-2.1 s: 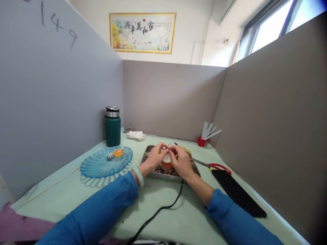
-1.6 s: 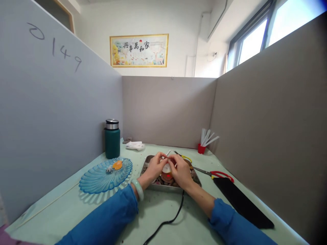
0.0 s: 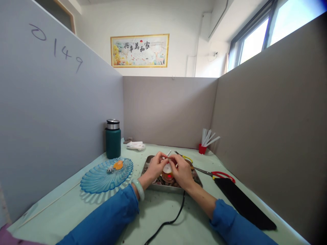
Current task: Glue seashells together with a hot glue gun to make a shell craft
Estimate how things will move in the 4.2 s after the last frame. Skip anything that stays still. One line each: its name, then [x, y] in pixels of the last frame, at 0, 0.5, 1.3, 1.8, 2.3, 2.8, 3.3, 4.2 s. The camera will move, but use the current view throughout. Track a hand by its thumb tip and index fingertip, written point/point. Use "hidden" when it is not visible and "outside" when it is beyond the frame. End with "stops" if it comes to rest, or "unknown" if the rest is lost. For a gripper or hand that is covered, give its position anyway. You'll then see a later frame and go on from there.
white seashell piece: [167, 167] [167, 168] [166, 168] [167, 167] [169, 165] [171, 161] stops
left hand: [169, 159]/[167, 159] [169, 160]/[167, 159] [169, 158]/[167, 161] [168, 158]/[169, 158] [169, 159]/[171, 158] [172, 160]/[176, 154] [172, 162]/[174, 153] [169, 161]/[171, 161]

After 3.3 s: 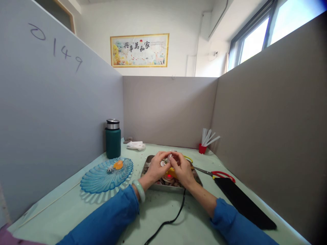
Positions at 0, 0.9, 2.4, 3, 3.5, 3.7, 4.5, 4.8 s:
left hand: [172, 162]/[174, 153] [169, 161]/[171, 161] [173, 180]/[171, 180] [168, 161]/[169, 162] stops
right hand: [173, 158]/[170, 154] [174, 158]/[170, 159] [177, 158]/[172, 158] [172, 161]/[170, 158] [172, 161]/[169, 161] [172, 160]/[170, 163] stops

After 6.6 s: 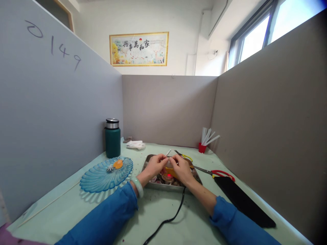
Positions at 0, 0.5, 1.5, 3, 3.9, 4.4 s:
left hand: [169, 159]/[168, 163] [169, 160]/[168, 164] [169, 160]/[168, 164] [166, 156]/[164, 157] [166, 158]/[167, 157] [167, 159]/[169, 158]

